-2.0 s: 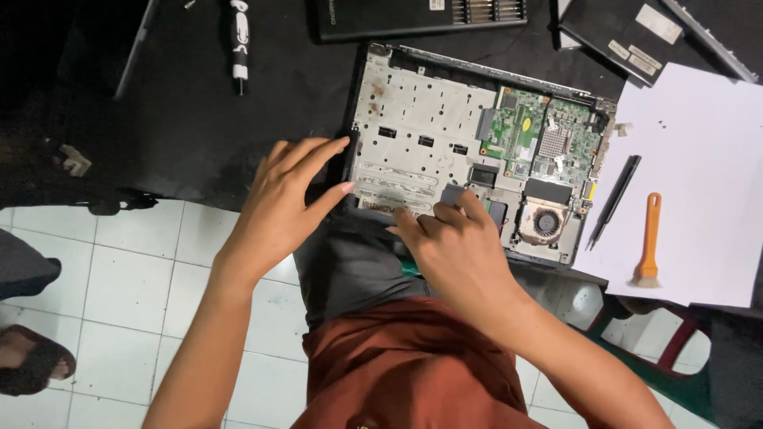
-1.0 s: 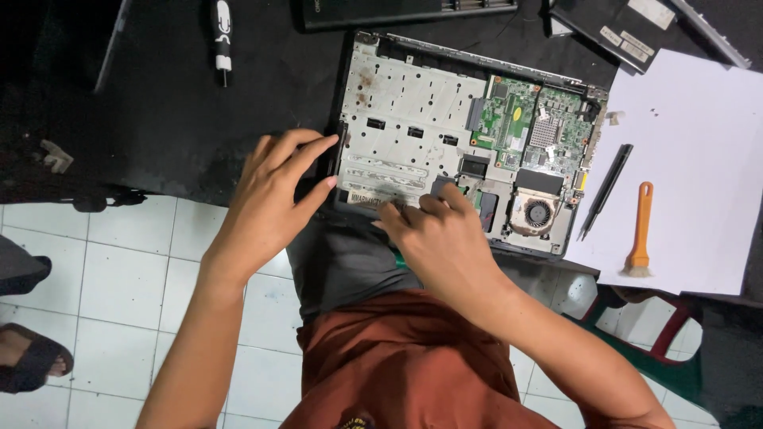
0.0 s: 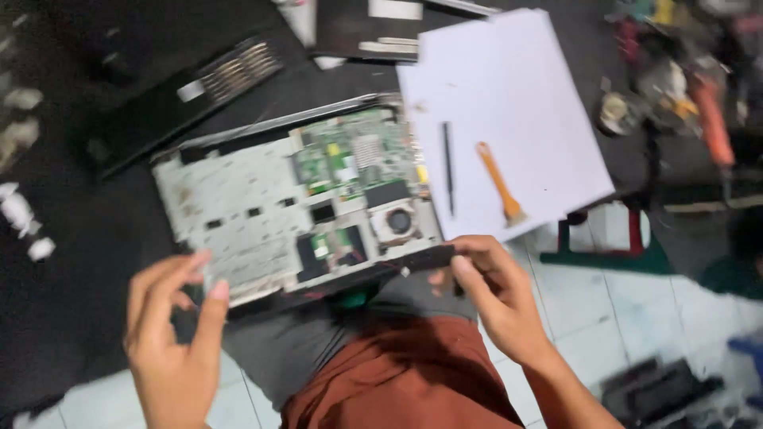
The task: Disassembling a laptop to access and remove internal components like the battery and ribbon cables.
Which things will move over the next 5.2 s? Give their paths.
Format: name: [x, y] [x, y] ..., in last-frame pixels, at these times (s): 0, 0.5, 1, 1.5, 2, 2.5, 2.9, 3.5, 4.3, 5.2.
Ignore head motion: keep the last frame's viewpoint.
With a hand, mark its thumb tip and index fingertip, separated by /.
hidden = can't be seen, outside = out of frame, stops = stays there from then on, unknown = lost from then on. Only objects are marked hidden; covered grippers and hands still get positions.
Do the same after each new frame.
small black speaker module: [434, 256] [465, 254] [472, 275] [471, 282] [474, 281] [475, 287] [461, 280] [458, 278] [470, 261] [421, 211]
left hand: [216, 284]/[204, 261] [442, 265]/[434, 254] [436, 269]/[442, 270] [445, 276]/[440, 271] [433, 270]/[439, 272] [434, 277]/[438, 284] [419, 279]/[423, 269] [415, 277]/[420, 268] [432, 257]/[436, 268] [406, 229]/[404, 213]
right hand: [458, 262]/[452, 255] [485, 273]/[484, 262] [458, 282]/[453, 267] [456, 289]/[459, 269] [458, 289]/[470, 258] [459, 295]/[464, 269] [447, 289]/[450, 264] [447, 289]/[451, 266] [455, 260]/[457, 255] [423, 208]/[423, 198]

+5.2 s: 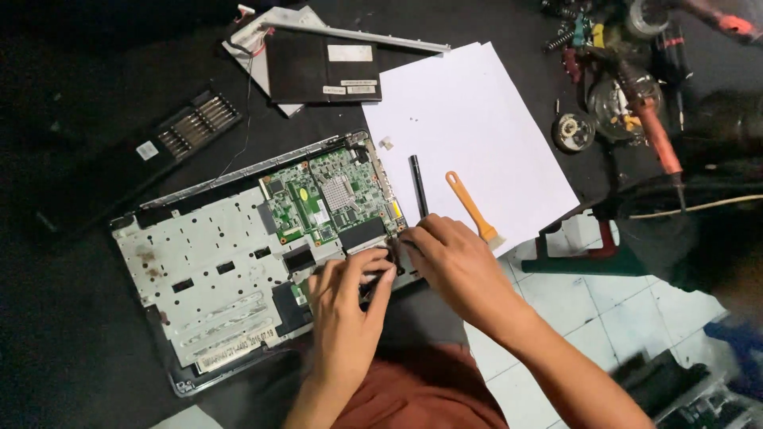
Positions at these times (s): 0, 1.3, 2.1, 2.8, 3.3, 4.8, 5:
left hand: [390, 274]/[388, 258] [384, 268]/[384, 260] [383, 271]/[384, 259] [361, 272]/[374, 263] [382, 286]/[380, 270] [384, 286]/[382, 274] [378, 286]/[380, 269]
right hand: [406, 250]/[405, 240] [409, 242]/[397, 233] [398, 240]/[403, 232] [409, 244]/[430, 236] [410, 247]/[426, 231] [410, 266]/[413, 253] [426, 271]/[426, 262]

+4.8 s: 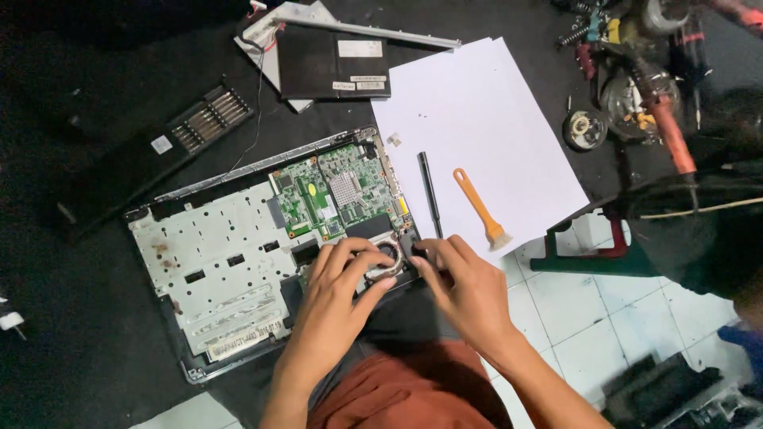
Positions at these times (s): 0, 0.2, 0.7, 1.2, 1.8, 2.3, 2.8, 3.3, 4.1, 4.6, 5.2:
slim black screwdriver: [430, 195] [430, 195] [428, 190] [489, 255] [502, 270] [494, 273] [491, 229] [566, 323] [523, 331] [505, 235] [445, 218]
tiny dark screw: [420, 116] [420, 116] [420, 116] hidden hidden hidden [416, 164] [429, 313] [420, 297] [440, 235] hidden
left hand: [390, 280]/[389, 267] [384, 280]/[386, 263] [411, 141]/[412, 136] [415, 117]/[410, 115] [412, 111]/[414, 112] [380, 113]/[408, 110] [412, 161]/[410, 157] [412, 299]/[396, 283] [413, 298]/[385, 287] [405, 252]/[390, 227] [419, 250]/[397, 199]
right hand: [416, 261]/[419, 248] [432, 266]/[432, 257] [418, 208]/[446, 210] [493, 264]/[494, 281] [507, 273]/[504, 294] [499, 279]/[499, 297] [486, 246]/[477, 244] [519, 329]/[501, 307] [486, 336]/[469, 289] [471, 234]/[552, 240] [436, 228]/[471, 208]

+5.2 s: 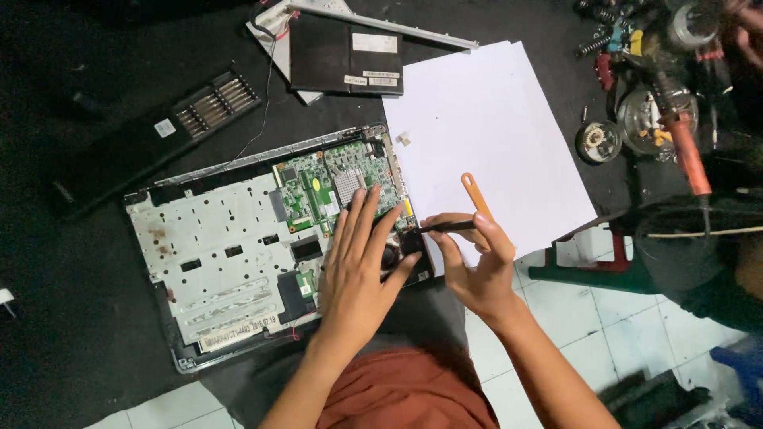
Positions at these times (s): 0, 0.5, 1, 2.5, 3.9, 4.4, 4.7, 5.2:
slim black screwdriver: [447, 226] [436, 237] [435, 243] [506, 102] [497, 250] [553, 360] [543, 356] [423, 324]
tiny dark screw: [436, 117] [436, 117] [436, 117] [436, 117] [427, 289] [418, 313] [408, 318] [363, 305]
left hand: [418, 256]/[399, 202] [417, 254]/[400, 204] [417, 254]/[399, 205] [418, 258]/[401, 207] [434, 302]/[434, 292] [416, 325]/[413, 315] [412, 326]/[405, 320] [355, 313]/[346, 306]
right hand: [436, 236]/[474, 219] [420, 247]/[462, 241] [417, 243]/[458, 254] [486, 104]/[555, 71] [500, 263]/[561, 197] [504, 343]/[491, 330] [498, 342]/[488, 333] [399, 311]/[474, 300]

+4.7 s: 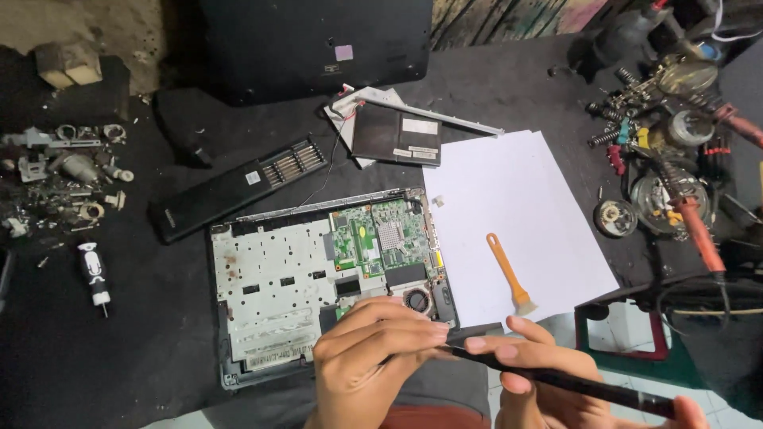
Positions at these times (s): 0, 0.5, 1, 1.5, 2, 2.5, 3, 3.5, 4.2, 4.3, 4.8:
slim black screwdriver: [558, 379] [466, 333] [329, 344] [321, 354] [322, 389] [297, 397] [299, 398] [294, 390] [289, 382] [286, 387] [282, 388]
tiny dark screw: [440, 347] [383, 343] hidden hidden hidden hidden hidden hidden hidden hidden hidden
left hand: [446, 343]/[442, 335] [393, 338]/[388, 328] [290, 356]/[295, 316] [289, 356]/[292, 319] [288, 357]/[301, 314] [295, 354]/[303, 309] [302, 368]/[300, 311] [291, 357]/[302, 315] stops
right hand: [519, 362]/[511, 359] [436, 330]/[499, 313] [325, 351]/[323, 334] [321, 362]/[319, 356] [299, 405]/[306, 371] outside/[254, 400] [291, 416]/[276, 386] [299, 420]/[273, 372] [289, 402]/[262, 386] [285, 403]/[269, 383] [289, 414]/[289, 376]

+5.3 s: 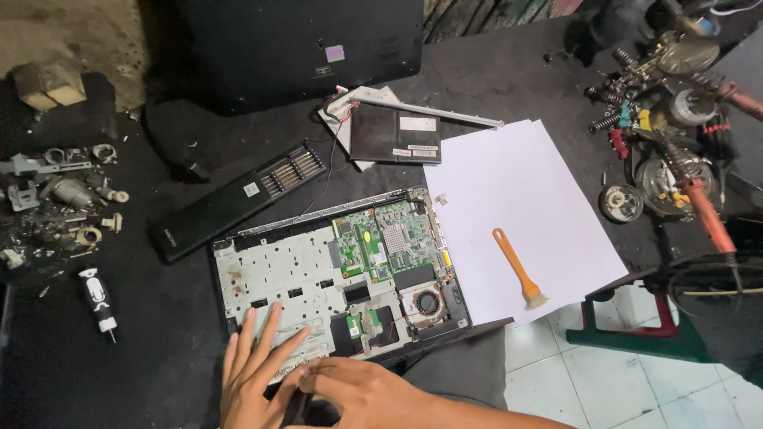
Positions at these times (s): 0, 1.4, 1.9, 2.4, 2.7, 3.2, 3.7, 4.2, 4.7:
slim black screwdriver: [298, 405] [480, 214] stops
flat black laptop battery: [396, 136] [392, 134] [413, 134] [479, 151] [345, 378] [326, 395] [292, 330] [297, 324] [295, 322]
right hand: outside/[292, 385] [418, 149]/[446, 159] [453, 116]/[443, 132] [513, 188]/[499, 212] [418, 310]/[417, 312] [377, 354]/[378, 354] [318, 288]/[311, 279] [324, 285]/[308, 277] [320, 282]/[307, 279]

